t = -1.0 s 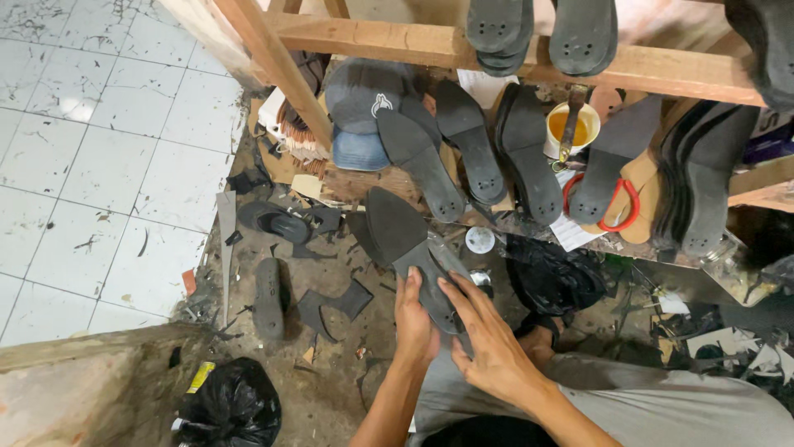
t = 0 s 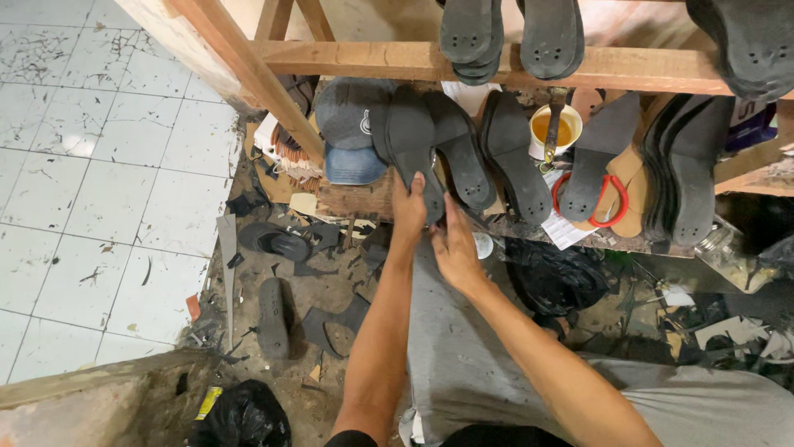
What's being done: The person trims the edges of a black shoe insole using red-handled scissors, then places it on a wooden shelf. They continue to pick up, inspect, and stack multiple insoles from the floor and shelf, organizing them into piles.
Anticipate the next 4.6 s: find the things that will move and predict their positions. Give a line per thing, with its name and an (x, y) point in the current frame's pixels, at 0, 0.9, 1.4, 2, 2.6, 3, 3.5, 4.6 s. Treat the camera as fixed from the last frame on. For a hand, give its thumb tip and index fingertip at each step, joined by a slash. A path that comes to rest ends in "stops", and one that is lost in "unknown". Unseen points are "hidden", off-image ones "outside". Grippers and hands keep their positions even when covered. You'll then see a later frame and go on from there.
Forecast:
stack of black soles: (514, 155) (514, 155) (506, 148) (479, 142) (462, 150) stops
pointed black insole: (598, 156) (598, 156) (598, 156) (598, 156) (598, 156) (600, 145) (654, 181) outside
pile of pointed black soles: (742, 41) (742, 41) (742, 41) (742, 41) (742, 41) (742, 41) (742, 41) outside
left hand: (419, 172)/(400, 161) (429, 265)/(407, 243) (421, 255)/(406, 231) (412, 184)/(388, 164) (416, 193)/(393, 169) (418, 239)/(399, 220) (536, 242)/(529, 212) (750, 25)/outside
right hand: (434, 228)/(450, 193) (503, 211)/(524, 174) (510, 204)/(520, 151) (474, 187)/(496, 135) (505, 193)/(524, 165) (565, 196)/(599, 166) (624, 242)/(655, 212) (722, 271)/outside

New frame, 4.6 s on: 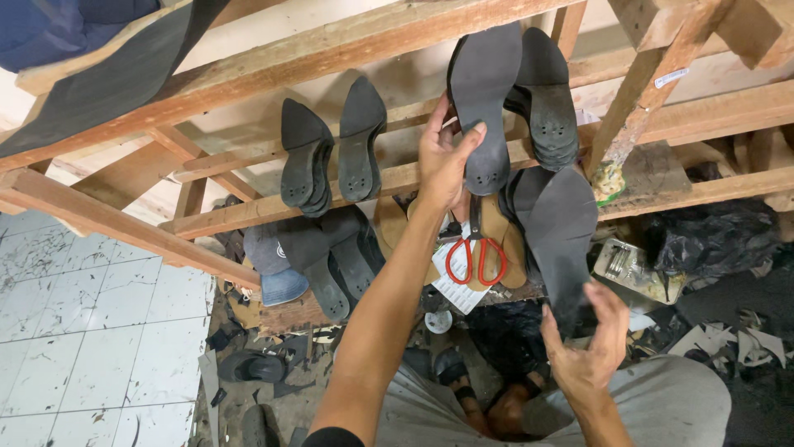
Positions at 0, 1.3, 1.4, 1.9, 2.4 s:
pointed black insole: (563, 246) (532, 190) (485, 180) (347, 123) (395, 117)
thick stack of pointed black soles: (305, 156) (305, 156) (305, 156) (312, 149) (363, 135)
thin stack of pointed black soles: (360, 140) (360, 140) (360, 140) (353, 157) (399, 153)
left hand: (482, 131)/(457, 90) (379, 185)/(363, 152) (326, 181)/(307, 153) (310, 140)/(306, 144) (364, 133)/(351, 131)
right hand: (547, 308)/(592, 285) (512, 261)/(567, 232) (480, 251)/(513, 220) (343, 146)/(365, 127) (398, 139)/(419, 112)

